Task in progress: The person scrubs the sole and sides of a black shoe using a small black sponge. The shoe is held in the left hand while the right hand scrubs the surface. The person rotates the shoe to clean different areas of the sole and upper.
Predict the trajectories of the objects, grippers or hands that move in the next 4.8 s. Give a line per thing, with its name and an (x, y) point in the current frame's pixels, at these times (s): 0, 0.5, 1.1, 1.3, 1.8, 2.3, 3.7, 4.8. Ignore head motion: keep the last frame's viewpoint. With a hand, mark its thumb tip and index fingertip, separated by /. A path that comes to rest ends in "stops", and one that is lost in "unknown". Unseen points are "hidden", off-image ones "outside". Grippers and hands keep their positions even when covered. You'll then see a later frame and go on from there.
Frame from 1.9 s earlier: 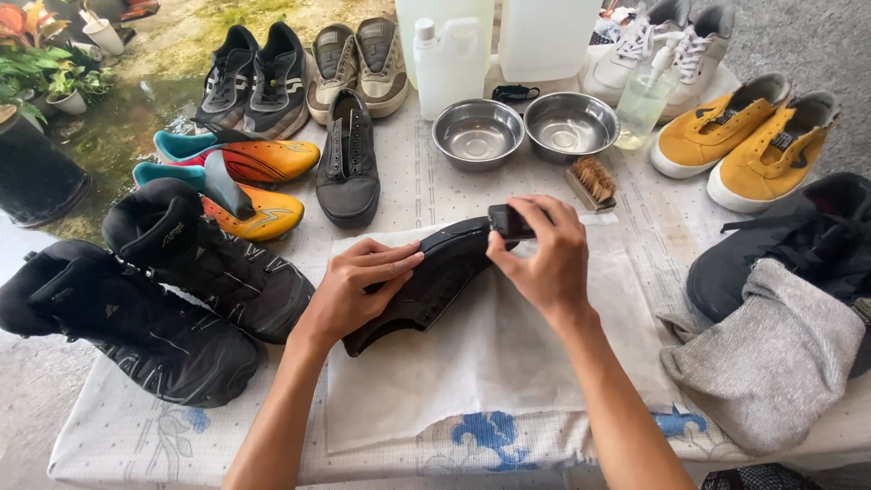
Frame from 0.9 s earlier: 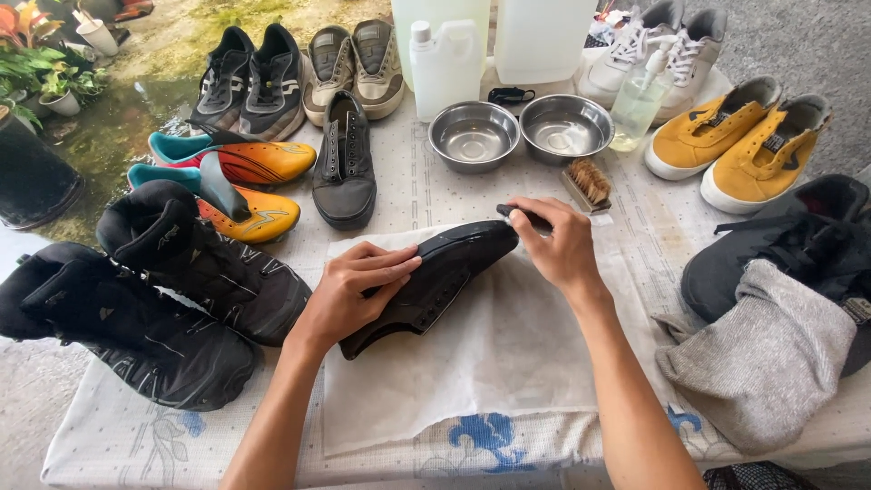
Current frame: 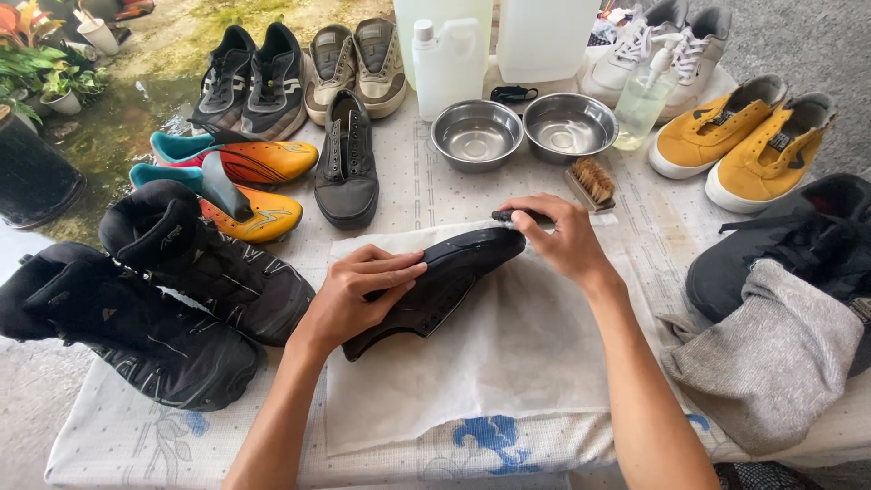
black low-top sneaker: (431, 289) (432, 288) (430, 288) (432, 289) (430, 288) (428, 289) (429, 278) (421, 269)
black scrub brush with white bristles: (521, 218) (525, 218) (493, 226) (499, 222) (475, 237) (470, 238) (527, 222) (486, 208)
left hand: (412, 281)/(427, 267) (411, 278)/(426, 264) (410, 279)/(426, 265) (412, 279)/(429, 264) (412, 278)/(427, 266) (411, 280)/(426, 267) (406, 266)/(420, 247) (401, 252)/(411, 230)
right hand: (509, 211)/(499, 208) (511, 215)/(505, 208) (477, 234)/(476, 212) (481, 222)/(479, 209) (459, 237)/(458, 218) (454, 247)/(458, 219) (499, 226)/(516, 199) (479, 223)/(472, 199)

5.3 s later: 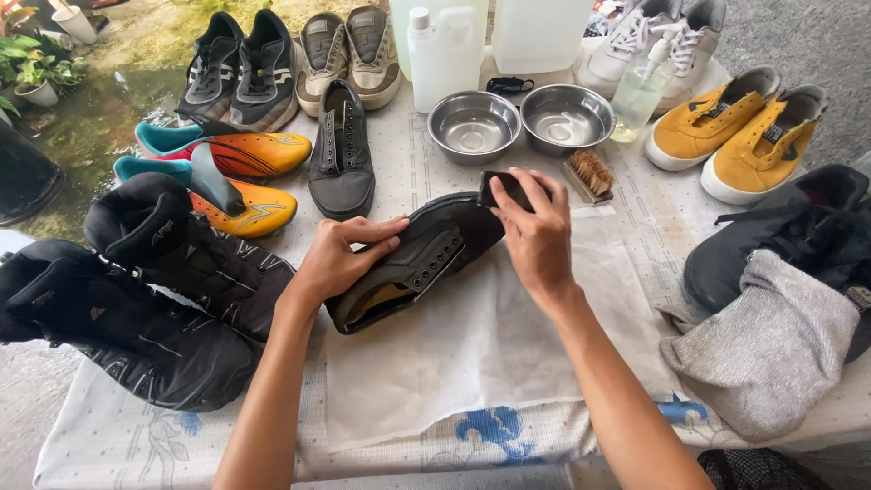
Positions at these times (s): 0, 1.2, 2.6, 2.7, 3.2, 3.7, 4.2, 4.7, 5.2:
black scrub brush with white bristles: (506, 192) (520, 199) (531, 208) (523, 206) (509, 197) (528, 203) (518, 203) stops
left hand: (398, 243)/(404, 218) (400, 245)/(407, 221) (403, 247)/(417, 226) (403, 247)/(417, 226) (403, 250)/(416, 230) (402, 250)/(417, 229) (401, 247)/(415, 227) (401, 246)/(416, 224) (450, 297)/(424, 218)
right hand: (495, 206)/(492, 183) (508, 211)/(505, 185) (509, 202)/(520, 188) (505, 197)/(512, 183) (486, 202)/(501, 181) (507, 199)/(521, 184) (512, 192)/(518, 176) (522, 188)/(523, 175) (522, 189)/(523, 176)

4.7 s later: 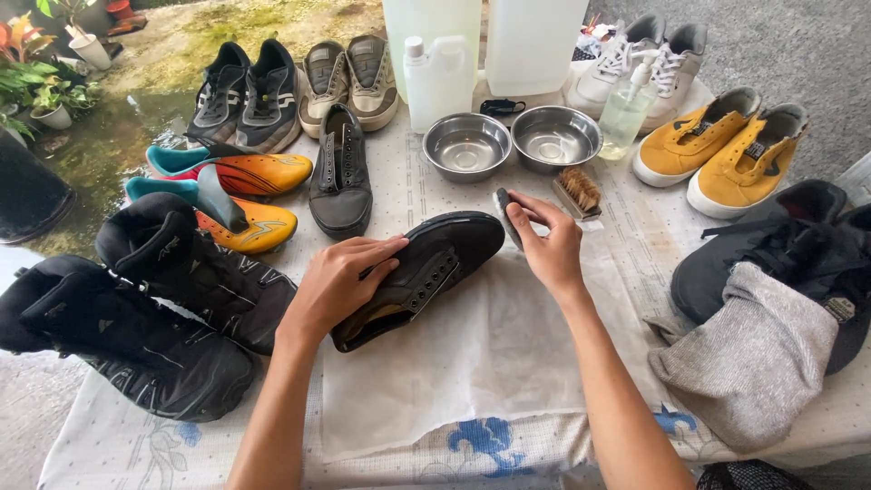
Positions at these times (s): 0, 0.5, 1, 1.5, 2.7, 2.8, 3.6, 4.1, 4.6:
black low-top sneaker: (416, 276) (416, 272) (417, 272) (415, 239) (413, 264) (413, 261) (406, 255) (418, 258) (416, 258)
black scrub brush with white bristles: (509, 216) (509, 218) (525, 214) (555, 186) (481, 181) (480, 177) (470, 202) (478, 220) (473, 218)
left hand: (394, 260)/(408, 239) (443, 310)/(417, 234) (403, 293)/(418, 238) (408, 270)/(386, 218) (394, 267)/(407, 229) (394, 263)/(408, 231) (400, 299)/(380, 212) (408, 301)/(416, 236) (410, 295)/(418, 233)
right hand: (510, 205)/(512, 193) (511, 205)/(511, 193) (548, 189)/(537, 182) (595, 185)/(560, 157) (474, 222)/(458, 159) (470, 232)/(452, 165) (450, 265)/(431, 215) (462, 273)/(436, 233) (452, 271)/(427, 235)

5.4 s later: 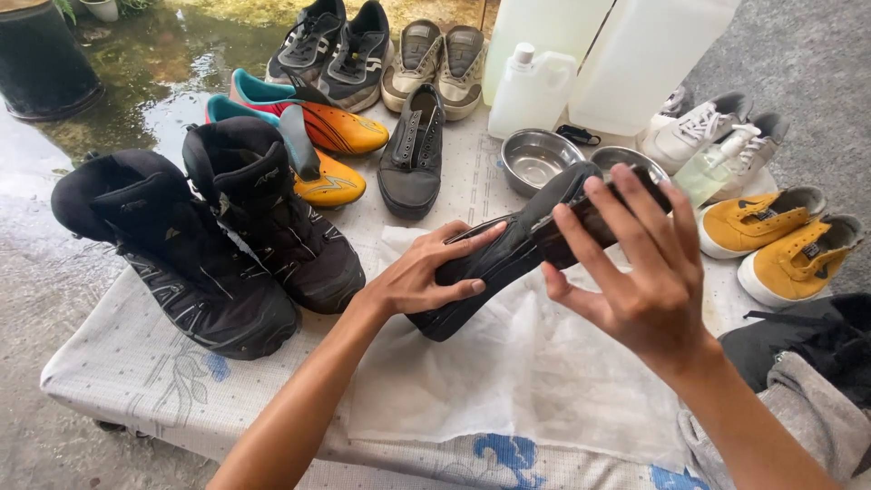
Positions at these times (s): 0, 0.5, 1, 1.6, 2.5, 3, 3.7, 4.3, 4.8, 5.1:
black scrub brush with white bristles: (603, 218) (580, 225) (563, 247) (561, 248) (576, 244) (577, 251) (629, 206) (610, 218) (584, 246) (592, 249)
right hand: (543, 253)/(556, 211) (533, 263)/(548, 212) (523, 281)/(516, 246) (524, 282)/(518, 254) (545, 276)/(538, 258) (547, 282)/(538, 263) (573, 241)/(601, 203) (556, 255)/(589, 233) (545, 285)/(542, 260) (554, 288)/(550, 257)

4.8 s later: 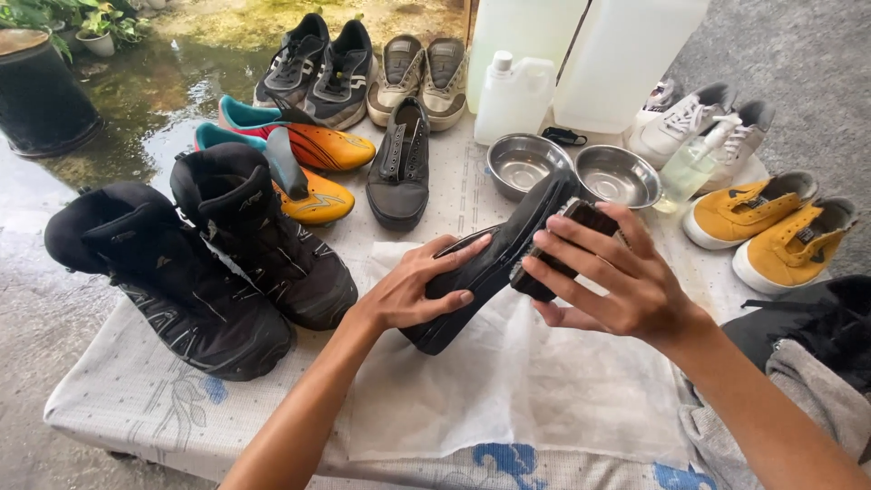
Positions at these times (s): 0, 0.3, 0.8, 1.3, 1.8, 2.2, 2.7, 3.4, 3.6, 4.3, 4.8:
black low-top sneaker: (486, 263) (489, 264) (493, 267) (494, 267) (500, 275) (511, 278) (517, 285) (504, 278) (500, 276) (482, 274) (484, 268)
black scrub brush with white bristles: (563, 249) (571, 251) (605, 218) (599, 221) (589, 233) (624, 195) (620, 202) (617, 194) (613, 182) (594, 196) (600, 172)
left hand: (469, 299)/(484, 240) (471, 298)/(491, 241) (475, 301)/(495, 245) (474, 301)/(494, 246) (479, 309)/(503, 258) (479, 312)/(506, 262) (482, 319)/(509, 274) (472, 315)/(494, 261) (468, 317)/(490, 261) (454, 309)/(471, 254) (459, 300)/(476, 252)
right hand: (529, 290)/(523, 266) (538, 292)/(530, 262) (541, 260)/(560, 205) (546, 263)/(558, 207) (562, 281)/(553, 228) (625, 219)/(602, 179) (634, 215)/(590, 192) (626, 222)/(597, 168) (608, 211)/(599, 158) (575, 244)/(588, 172) (585, 196)/(594, 146)

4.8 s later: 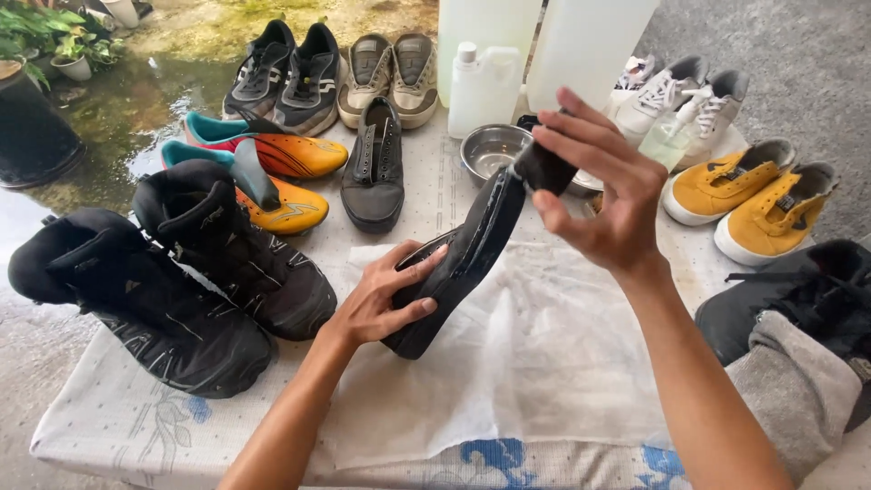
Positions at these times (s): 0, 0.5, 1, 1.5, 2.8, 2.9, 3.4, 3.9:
black scrub brush with white bristles: (548, 161) (546, 169) (521, 205) (556, 167) (530, 243) (515, 249) (523, 213) (523, 225)
left hand: (431, 300)/(446, 250) (441, 320)/(448, 254) (446, 310)/(460, 262) (441, 308)/(450, 263) (436, 303)/(450, 255) (436, 300)/(449, 252) (435, 300)/(446, 250) (439, 304)/(455, 256)
right hand: (537, 186)/(540, 134) (534, 202)/(527, 150) (510, 258)/(499, 190) (516, 224)/(529, 161) (480, 279)/(483, 254) (475, 285)/(468, 266) (477, 261)/(485, 221) (476, 285)/(477, 228)

